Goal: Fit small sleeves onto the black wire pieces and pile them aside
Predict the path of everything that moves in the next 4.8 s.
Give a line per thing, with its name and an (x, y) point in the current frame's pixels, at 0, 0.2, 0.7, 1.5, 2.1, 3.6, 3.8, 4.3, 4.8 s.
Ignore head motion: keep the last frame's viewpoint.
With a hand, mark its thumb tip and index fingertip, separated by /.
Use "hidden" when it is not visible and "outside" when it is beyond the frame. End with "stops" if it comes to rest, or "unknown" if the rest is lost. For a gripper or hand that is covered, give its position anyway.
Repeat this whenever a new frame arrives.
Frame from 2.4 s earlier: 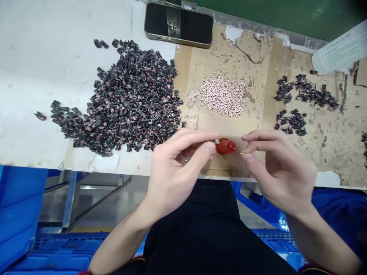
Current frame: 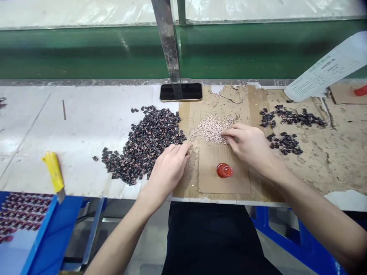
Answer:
black wire piece: hidden hidden hidden hidden hidden (230, 178) (231, 176) (239, 172) hidden
small pale pink sleeve: hidden hidden (240, 142) (240, 163) (240, 174) (233, 178) (233, 176) (240, 172) hidden
left hand: (185, 155)/(191, 148) (183, 154)/(189, 147) (210, 151)/(216, 141) (239, 164)/(240, 166) (222, 175)/(227, 172) (229, 180)/(231, 177) (231, 180)/(231, 176) (244, 181)/(228, 156) (162, 135)/(166, 133)
right hand: (228, 135)/(220, 139) (228, 134)/(219, 136) (239, 141)/(244, 137) (240, 164)/(241, 161) (240, 173)/(238, 176) (233, 178)/(233, 175) (234, 181)/(233, 178) unknown

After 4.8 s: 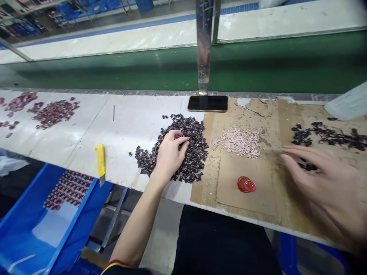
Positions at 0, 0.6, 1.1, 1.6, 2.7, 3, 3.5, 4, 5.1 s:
black wire piece: hidden (188, 139) (192, 139) (231, 144) hidden hidden hidden (222, 169) (256, 191)
small pale pink sleeve: hidden hidden hidden (249, 139) (259, 164) (259, 169) (272, 185) (253, 190) (260, 193)
left hand: (187, 141)/(190, 139) (191, 141)/(186, 137) (196, 142)/(191, 137) (233, 149)/(232, 144) (255, 165)/(263, 166) (250, 168)/(259, 171) (246, 184)/(255, 184) (222, 173)/(223, 167) (255, 195)/(256, 185)
right hand: (281, 159)/(280, 153) (239, 141)/(233, 143) (245, 140)/(238, 140) (247, 144)/(250, 136) (258, 165)/(268, 159) (259, 172)/(259, 168) (271, 186)/(271, 187) (259, 193)/(255, 191) (259, 194)/(259, 191)

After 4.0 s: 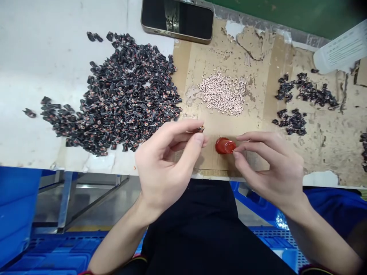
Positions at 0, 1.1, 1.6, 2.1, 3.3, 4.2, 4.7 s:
black wire piece: (201, 129) (246, 155) (264, 144) (284, 120) hidden hidden hidden
small pale pink sleeve: (233, 151) (249, 157) (265, 145) hidden hidden hidden hidden
small pale pink sleeve: hidden hidden hidden hidden (256, 97) (252, 134) (253, 140)
left hand: (201, 135)/(204, 125) (242, 159)/(250, 148) (302, 171)/(248, 136) (141, 54)/(144, 49) (194, 96)/(212, 88) (241, 138)/(250, 138) (246, 140)/(249, 145)
right hand: (237, 153)/(236, 153) (245, 157)/(251, 155) unknown

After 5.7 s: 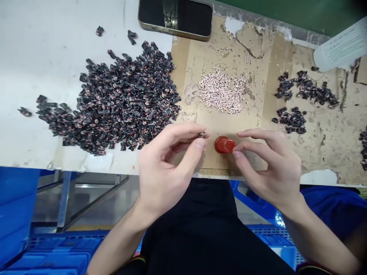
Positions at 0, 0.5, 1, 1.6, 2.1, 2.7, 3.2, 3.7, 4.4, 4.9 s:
black wire piece: (202, 135) (237, 152) (244, 156) (248, 157) (281, 124) hidden hidden hidden hidden hidden
small pale pink sleeve: (233, 150) (256, 152) (248, 156) (250, 158) hidden hidden hidden hidden hidden hidden
small pale pink sleeve: hidden hidden hidden hidden hidden hidden (259, 95) (261, 130) (251, 156) (241, 164)
left hand: (200, 142)/(207, 128) (235, 156)/(237, 145) (240, 158)/(241, 147) (271, 162)/(237, 156) (165, 109)/(170, 104) (179, 114)/(178, 103) (219, 118)/(228, 111) (256, 137)/(267, 139) (269, 170)/(252, 163) (240, 163)/(243, 175)
right hand: (238, 151)/(237, 151) (253, 155)/(256, 151) (245, 157)/(252, 156) (242, 165)/(254, 161) (284, 126)/(286, 120) (226, 95)/(215, 97) (256, 96)/(262, 86) (255, 137)/(269, 114) (245, 158)/(251, 157) (238, 166)/(240, 164)

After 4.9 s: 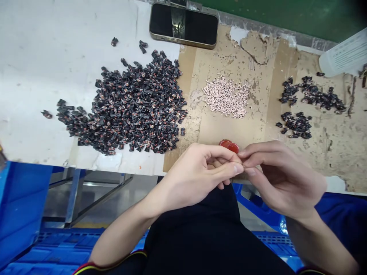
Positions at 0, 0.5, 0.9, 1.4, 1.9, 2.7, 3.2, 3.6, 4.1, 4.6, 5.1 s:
black wire piece: hidden (211, 142) (222, 147) (244, 157) (246, 158) (281, 133) hidden hidden hidden hidden hidden
small pale pink sleeve: (244, 167) (237, 154) (243, 155) (253, 158) (249, 159) hidden hidden hidden hidden hidden hidden
black wire piece: hidden hidden hidden hidden hidden hidden hidden (187, 117) (215, 122) (212, 127) (208, 131)
small pale pink sleeve: hidden hidden hidden hidden hidden hidden hidden hidden (258, 120) (260, 143) (255, 153)
left hand: (244, 167)/(246, 178) (212, 147)/(221, 140) (223, 151)/(226, 147) (243, 160)/(249, 152) (247, 162)/(250, 155) (186, 131)/(184, 126) (181, 125)/(187, 122) (189, 119)/(191, 111) (217, 128)/(224, 120) (254, 144)/(263, 146) (250, 152)/(252, 160)
right hand: (241, 170)/(243, 167) (240, 158)/(239, 155) (243, 157)/(244, 156) (253, 157)/(255, 160) (246, 161)/(253, 157) (286, 136)/(287, 131) (231, 102)/(223, 101) (234, 97)/(226, 98) (259, 122)/(262, 109) (253, 153)/(267, 133) (252, 155)/(257, 155)

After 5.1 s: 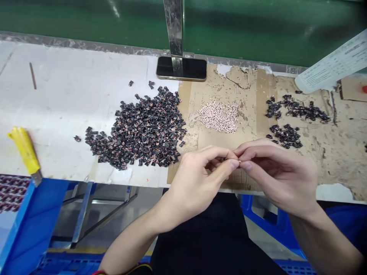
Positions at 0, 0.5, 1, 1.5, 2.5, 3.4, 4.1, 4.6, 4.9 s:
black wire piece: (201, 146) (200, 148) (202, 149) (234, 166) (237, 170) (246, 171) hidden hidden hidden
small pale pink sleeve: (239, 162) (232, 165) (230, 165) (243, 167) (245, 170) (247, 173) hidden hidden hidden
left hand: (235, 162)/(238, 168) (201, 154)/(204, 142) (199, 153)/(205, 148) (233, 170)/(236, 159) (235, 172)/(237, 164) (256, 175)/(239, 167) (182, 133)/(184, 136) (184, 135)/(186, 133) (184, 133)/(185, 137)
right hand: (239, 164)/(239, 164) (237, 167)/(235, 166) (235, 166)/(233, 166) (243, 166)/(243, 166) (244, 171)/(247, 174) (243, 178)/(247, 174) (242, 127)/(240, 122) (220, 117)/(211, 119) (221, 115)/(212, 115)

